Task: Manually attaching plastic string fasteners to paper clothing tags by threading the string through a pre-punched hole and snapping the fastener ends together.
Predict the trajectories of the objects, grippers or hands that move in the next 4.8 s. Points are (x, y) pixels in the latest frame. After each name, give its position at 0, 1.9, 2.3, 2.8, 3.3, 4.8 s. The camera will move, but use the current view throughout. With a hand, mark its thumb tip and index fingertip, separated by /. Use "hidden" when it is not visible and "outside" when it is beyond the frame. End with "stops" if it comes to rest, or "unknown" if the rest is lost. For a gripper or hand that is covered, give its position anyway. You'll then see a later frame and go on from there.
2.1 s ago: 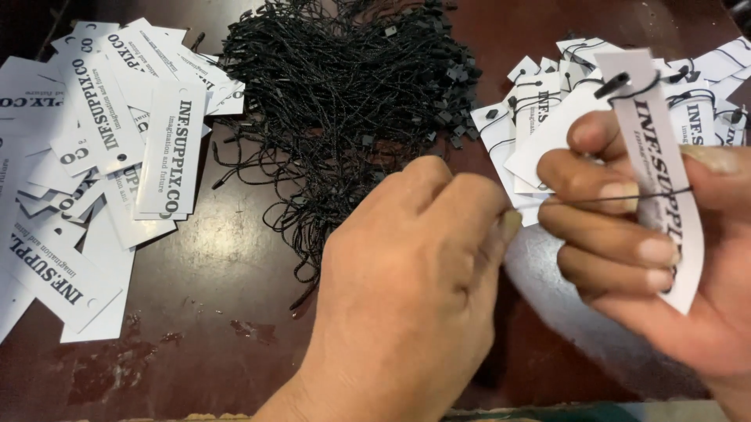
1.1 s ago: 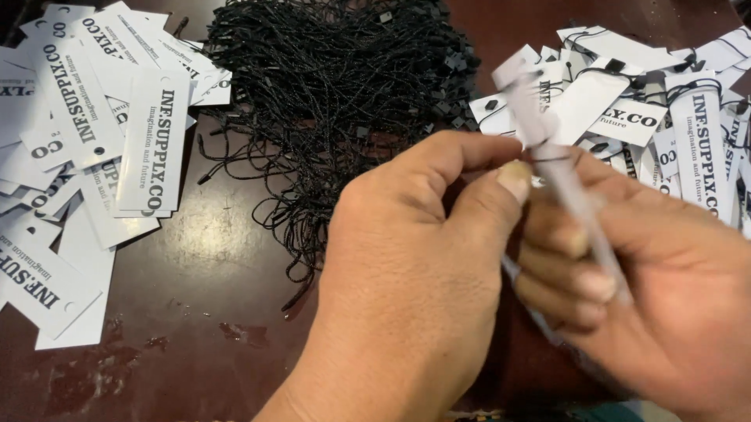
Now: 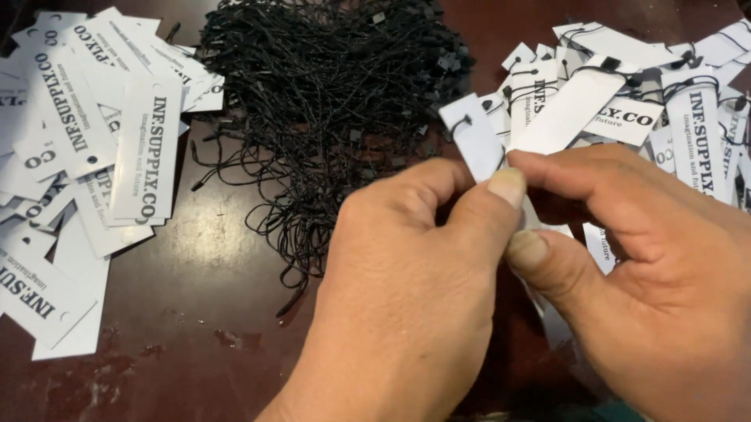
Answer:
white paper tag with black string: (499, 176) hidden (700, 63) stops
left hand: (556, 121)/(540, 155) (277, 243)/(297, 220) (224, 230)/(216, 201) (252, 239)/(257, 213) (256, 239)/(264, 219) (447, 192)/(435, 206)
right hand: (548, 189)/(520, 207) (748, 85)/(736, 29) (478, 238)/(466, 199) (404, 251)/(391, 228) (437, 230)/(436, 226) (681, 223)/(685, 160)

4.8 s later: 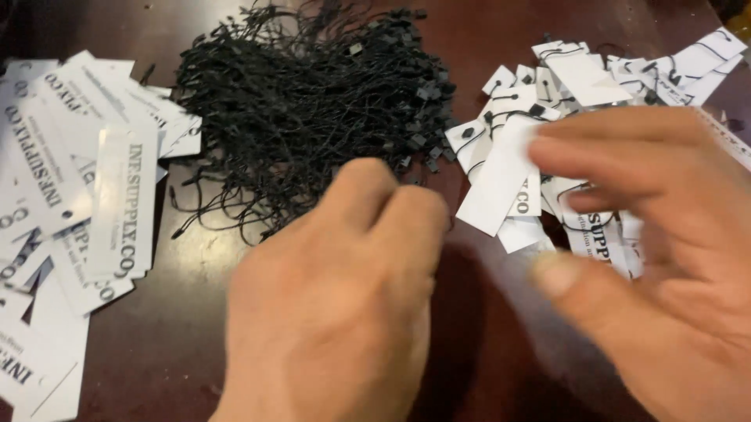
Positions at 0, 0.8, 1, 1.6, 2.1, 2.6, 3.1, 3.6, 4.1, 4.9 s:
white paper tag: (123, 204) (123, 204) (123, 204) (123, 204) (135, 173) (120, 205) (313, 332) (396, 318) (448, 344) (464, 275)
black string fastener: hidden hidden (483, 272) (410, 285) (416, 271) (419, 269) (431, 247) (436, 241) (452, 237) (437, 247)
left hand: (424, 241)/(412, 257) (410, 244)/(406, 257) (455, 282)/(433, 265) (366, 181)/(329, 181) (145, 196)/(89, 199) (104, 180)/(85, 230) (234, 219)/(222, 237) (384, 259)/(386, 207) (419, 313)/(435, 257) (286, 257)/(313, 271)
right hand: (659, 266)/(660, 204) (496, 231)/(476, 202) (475, 244)/(437, 210) (435, 257)/(420, 252) (427, 275)/(425, 284) (428, 274)/(426, 284) (435, 263)/(433, 266) (438, 255)/(442, 254) (453, 250)/(462, 252) (490, 221)/(486, 242)

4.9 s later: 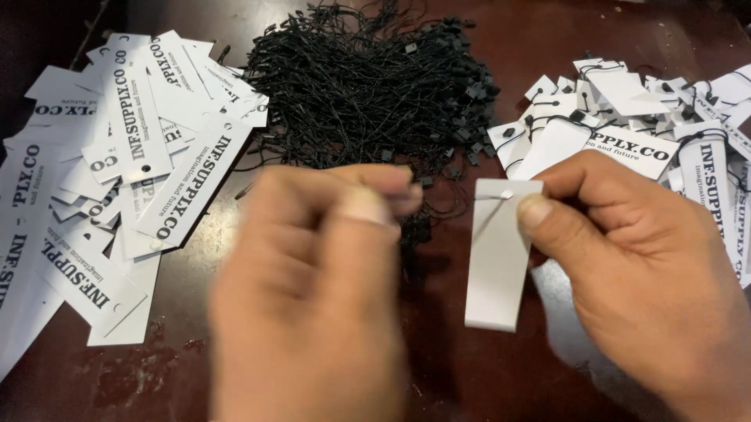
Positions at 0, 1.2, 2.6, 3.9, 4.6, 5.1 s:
white paper tag: (500, 252) (557, 265) (501, 268) (503, 249) (568, 230) hidden
black string fastener: (483, 217) (525, 197) (490, 203) (502, 228) (561, 193) hidden
left hand: (365, 199)/(387, 212) (507, 259)/(500, 254) (473, 234)/(487, 248) (475, 233)/(486, 254) (496, 258)/(492, 250) (303, 249)/(312, 254)
right hand: (526, 207)/(520, 226) (565, 183)/(555, 184) (501, 257)/(472, 225) (526, 237)/(530, 200) (581, 207)/(579, 179) unknown

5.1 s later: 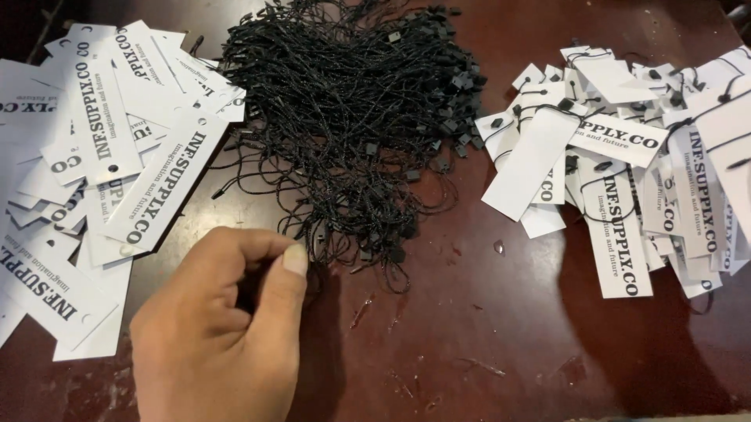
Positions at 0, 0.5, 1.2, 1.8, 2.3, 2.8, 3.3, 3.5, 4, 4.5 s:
left hand: (286, 251)/(297, 256) (286, 252)/(293, 257) (297, 254)/(298, 259) (304, 256)/(302, 258) (301, 257)/(302, 260) (300, 261)/(301, 262) (292, 256)/(293, 249) (268, 252)/(260, 224) (286, 254)/(283, 234) (287, 253)/(286, 235)

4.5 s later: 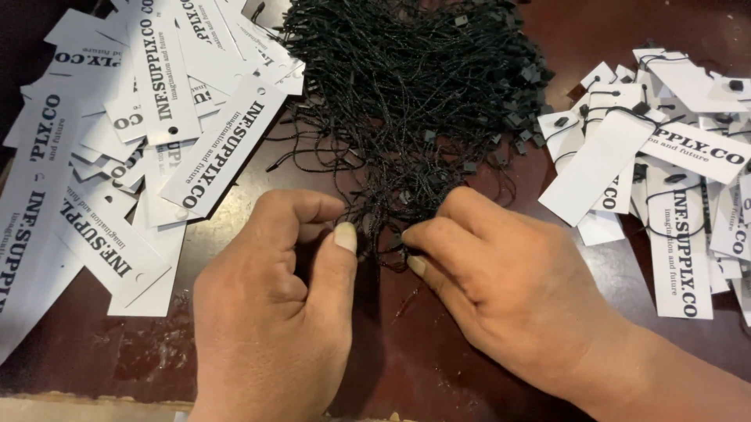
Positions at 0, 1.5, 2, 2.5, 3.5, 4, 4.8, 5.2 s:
black string fastener: (397, 243) (472, 219) (548, 169) (629, 117) (746, 110) (493, 264) (485, 275) (464, 253)
left hand: (338, 232)/(337, 213) (410, 238)/(411, 165) (400, 170)/(411, 170) (460, 168)/(468, 192) (511, 168)/(514, 201) (390, 168)/(401, 177) (493, 279)/(465, 268) (478, 259)/(465, 218)
right hand: (415, 255)/(413, 246) (485, 209)/(456, 197) unknown

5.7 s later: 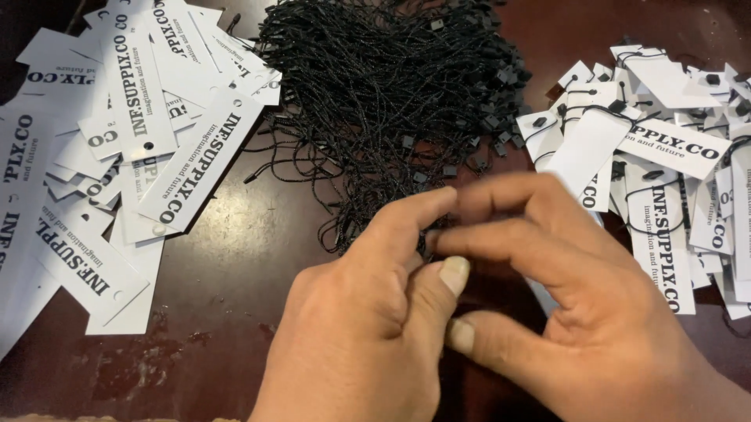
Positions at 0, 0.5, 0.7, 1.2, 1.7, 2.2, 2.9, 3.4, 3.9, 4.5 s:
white paper tag: (199, 158) (199, 158) (199, 158) (221, 129) (405, 235) (479, 279) (514, 271) (516, 292) (583, 305) (516, 293)
black string fastener: (444, 293) (493, 289) (479, 330) (478, 347) (478, 345) (523, 346) (510, 233) (505, 230) (484, 198) (457, 158)
left hand: (450, 268)/(458, 194) (479, 261)/(470, 165) (433, 239)/(411, 165) (235, 145)/(183, 120) (375, 201)/(384, 179) (463, 312)/(496, 232) (498, 324)/(514, 209) (502, 245)/(520, 214) (529, 232)/(520, 234) (506, 234)/(471, 221)
right hand: (457, 319)/(436, 260) (470, 294)/(469, 303) (473, 278)/(468, 285) (470, 267)/(465, 273) (489, 250)/(489, 248) (493, 245)/(498, 246) (508, 217)/(516, 226) (507, 237)/(513, 242) (536, 239)/(514, 246) (532, 232)/(514, 229)

